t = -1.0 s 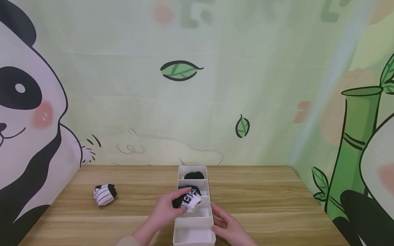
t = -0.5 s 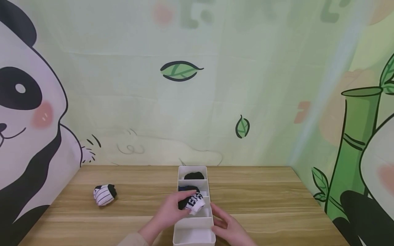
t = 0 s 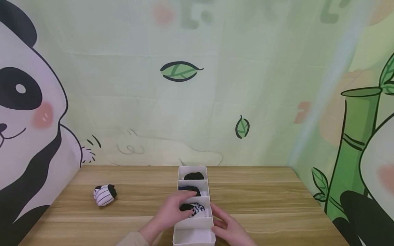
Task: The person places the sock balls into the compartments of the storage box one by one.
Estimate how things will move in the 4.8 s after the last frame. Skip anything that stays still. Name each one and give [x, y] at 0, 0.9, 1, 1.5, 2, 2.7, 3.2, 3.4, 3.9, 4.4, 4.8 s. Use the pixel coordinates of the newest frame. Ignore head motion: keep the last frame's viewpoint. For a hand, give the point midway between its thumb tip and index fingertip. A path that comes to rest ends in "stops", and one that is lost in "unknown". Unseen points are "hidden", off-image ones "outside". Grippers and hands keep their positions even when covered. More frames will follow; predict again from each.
left hand: [193, 196] [177, 185] [175, 183] [161, 177] [144, 171] [122, 171] [114, 176] [113, 179] [112, 182] stops

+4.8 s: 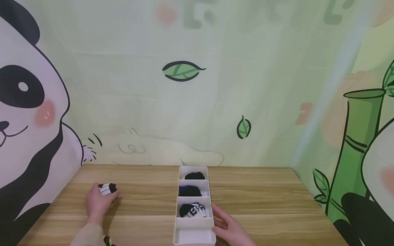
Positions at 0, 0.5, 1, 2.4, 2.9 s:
white pinstriped sock ball: [107, 191] [109, 190] [115, 188] [176, 198] [191, 217]
left hand: [112, 182] [113, 183] [118, 182] [176, 190] [191, 207]

